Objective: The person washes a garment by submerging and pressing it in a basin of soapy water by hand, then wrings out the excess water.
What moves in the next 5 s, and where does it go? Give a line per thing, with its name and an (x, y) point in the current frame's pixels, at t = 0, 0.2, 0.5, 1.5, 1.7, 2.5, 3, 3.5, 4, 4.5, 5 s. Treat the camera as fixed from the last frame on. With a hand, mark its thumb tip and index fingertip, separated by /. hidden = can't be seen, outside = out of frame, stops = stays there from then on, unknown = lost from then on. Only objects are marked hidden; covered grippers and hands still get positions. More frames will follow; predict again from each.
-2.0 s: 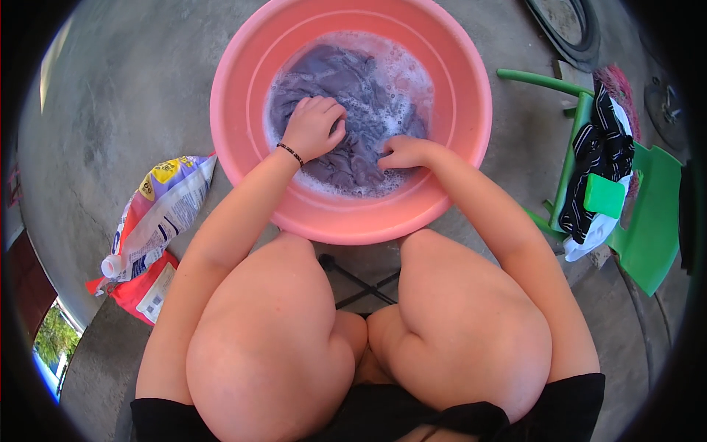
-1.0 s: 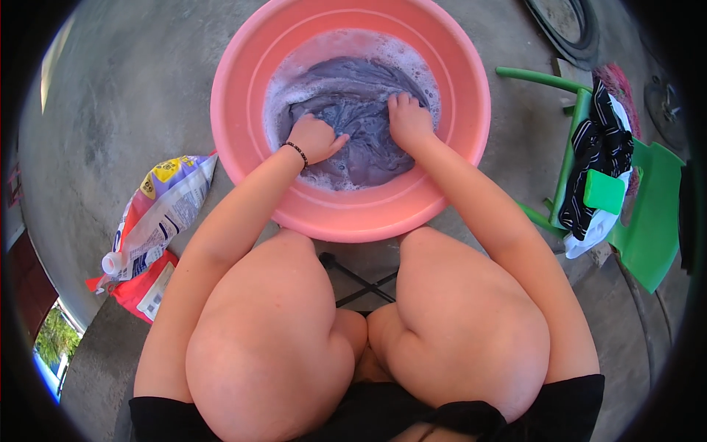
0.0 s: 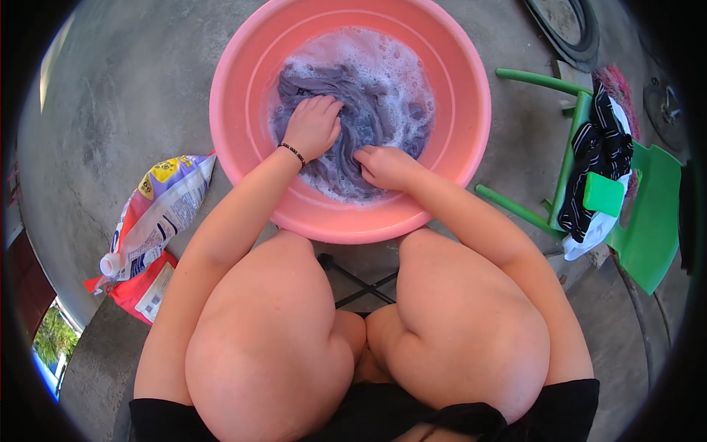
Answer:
gray garment: (351, 127) (353, 121) (347, 113) (354, 107) (352, 113) (358, 106) (360, 107) (354, 109) (354, 100) (350, 110) (354, 111)
left hand: (338, 122)/(335, 115) (342, 120)/(344, 109) (332, 124)/(330, 120) (328, 107)/(332, 87) (328, 107)/(331, 87) (327, 107)/(328, 86) (329, 106)/(327, 80) (330, 107)/(325, 77) unknown
right hand: (372, 164)/(363, 152) (394, 125)/(389, 108) (384, 163)/(381, 155) (401, 162)/(398, 154) (372, 151)/(362, 146) (392, 153)/(387, 142) (389, 156)/(386, 153) (387, 157)/(386, 154) (409, 105)/(410, 98) (376, 118)/(356, 101) (370, 173)/(350, 159)

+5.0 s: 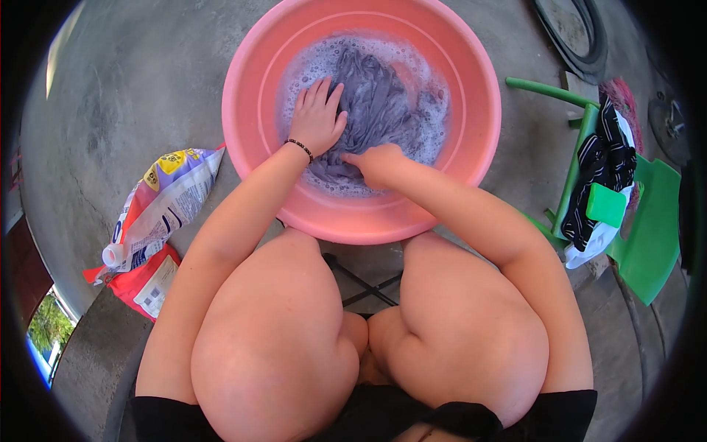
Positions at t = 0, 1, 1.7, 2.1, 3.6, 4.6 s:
right hand: (379, 176)/(359, 161) (420, 126)/(420, 125) (411, 156)/(412, 153) (401, 120)/(395, 103) (364, 203)/(351, 190) (417, 156)/(417, 147)

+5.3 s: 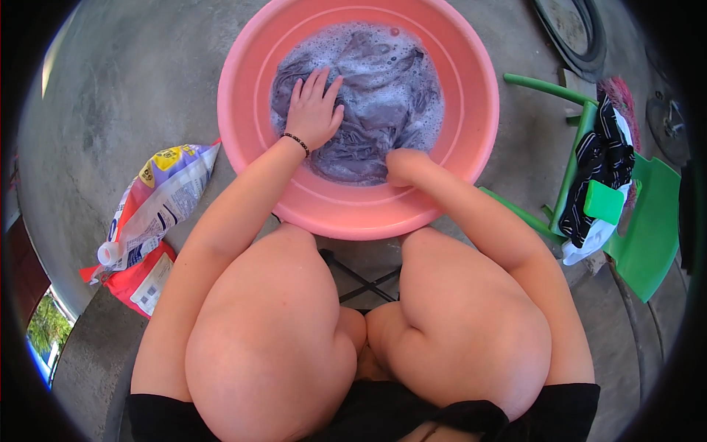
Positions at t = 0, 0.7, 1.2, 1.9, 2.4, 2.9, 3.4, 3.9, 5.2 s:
gray garment: (362, 108) (363, 103) (362, 108) (360, 109) (358, 108) (358, 108) (357, 108) (358, 109) (352, 155)
right hand: (396, 173)/(396, 163) (372, 187)/(369, 181) (396, 115)/(404, 66) (393, 119)/(404, 68) (394, 122)/(402, 70) (395, 123)/(401, 72) (395, 123)/(399, 74) (395, 124)/(399, 77) (383, 174)/(383, 169)

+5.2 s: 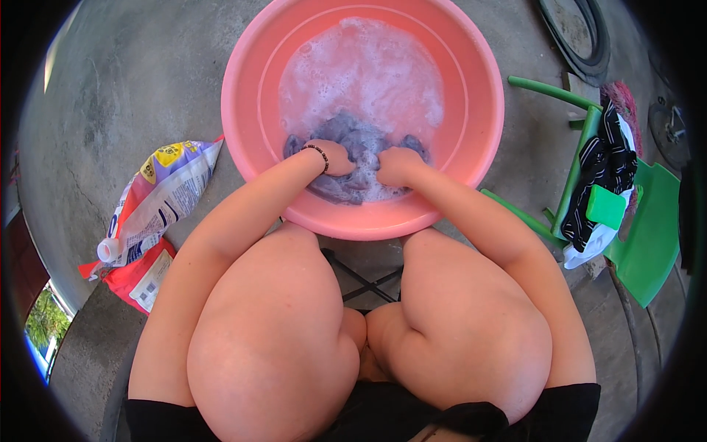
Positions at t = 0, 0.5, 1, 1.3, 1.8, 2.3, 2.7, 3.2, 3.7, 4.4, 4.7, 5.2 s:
gray garment: (356, 155) (352, 135) (363, 116) (361, 130) (357, 162) (354, 172) (356, 149) (363, 79) (365, 130) (362, 127) (359, 123) (366, 126)
left hand: (352, 167)/(336, 162) (351, 132)/(330, 128) (340, 68)/(326, 59) (350, 103)/(343, 64) (340, 194)/(339, 142) (342, 184)/(338, 160) (342, 133)/(332, 125) (316, 15)/(310, 6) (346, 155)/(339, 155) (341, 169)/(357, 112) (338, 169)/(339, 126) (338, 105)/(319, 70)
right hand: (386, 175)/(386, 169) (376, 141)/(395, 123) (395, 78)/(405, 52) (377, 104)/(379, 65) (367, 193)/(372, 145) (378, 182)/(378, 166) (386, 134)/(387, 129) (431, 40)/(423, 33) (409, 159)/(400, 157) (383, 166)/(375, 109) (386, 163)/(380, 117) (393, 119)/(410, 78)

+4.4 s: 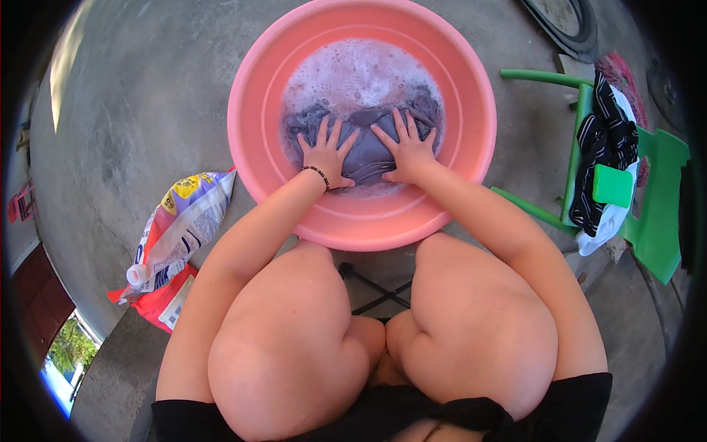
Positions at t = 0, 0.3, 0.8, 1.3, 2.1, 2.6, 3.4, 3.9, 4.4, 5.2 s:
gray garment: (365, 144) (362, 140) (368, 143) (364, 173) (347, 109) (395, 154) (369, 109) (348, 129) (343, 129) (353, 127)
left hand: (350, 186)/(358, 130) (348, 186)/(344, 145) (338, 126)/(316, 96) (354, 148)/(344, 145) (314, 89)/(327, 76) (379, 162)/(394, 143) (327, 102)/(326, 83) (301, 107)/(289, 91) (335, 153)/(327, 168) (322, 122)/(330, 121)
right hand: (390, 178)/(374, 126) (393, 175)/(382, 132) (392, 132)/(403, 90) (381, 172)/(373, 143) (392, 89)/(366, 84) (364, 152)/(361, 156) (407, 84)/(397, 92) (407, 149)/(413, 143) (372, 137)/(380, 116) (398, 126)/(397, 126)

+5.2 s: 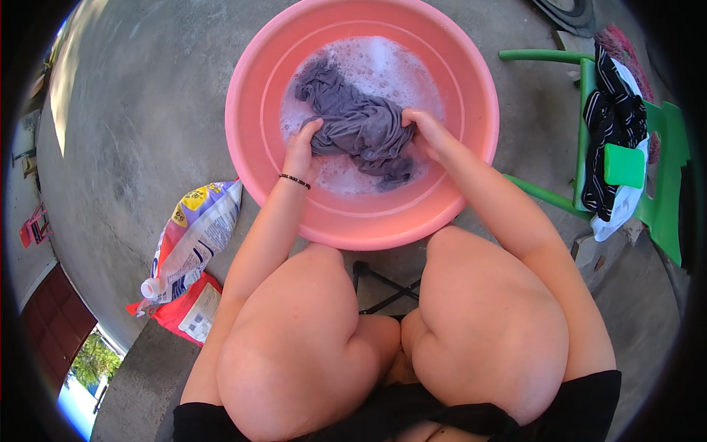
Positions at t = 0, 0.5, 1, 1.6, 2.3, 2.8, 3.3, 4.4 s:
gray garment: (356, 124) (360, 110) (359, 115) (364, 126) (369, 126) (373, 131) (376, 124) (365, 124)
left hand: (324, 122)/(332, 120) (276, 121)/(267, 114) (353, 146)/(353, 138) (364, 152)/(357, 151) (361, 173)/(343, 177) (360, 132)/(357, 102) (356, 162)/(363, 108) (361, 150)/(360, 146)
right hand: (401, 119)/(401, 119) (448, 89)/(452, 81) (395, 125)/(397, 121) (403, 92)/(399, 88) (434, 74)/(439, 73) (399, 91)/(406, 78) (401, 75)/(398, 67) (399, 180)/(397, 174)

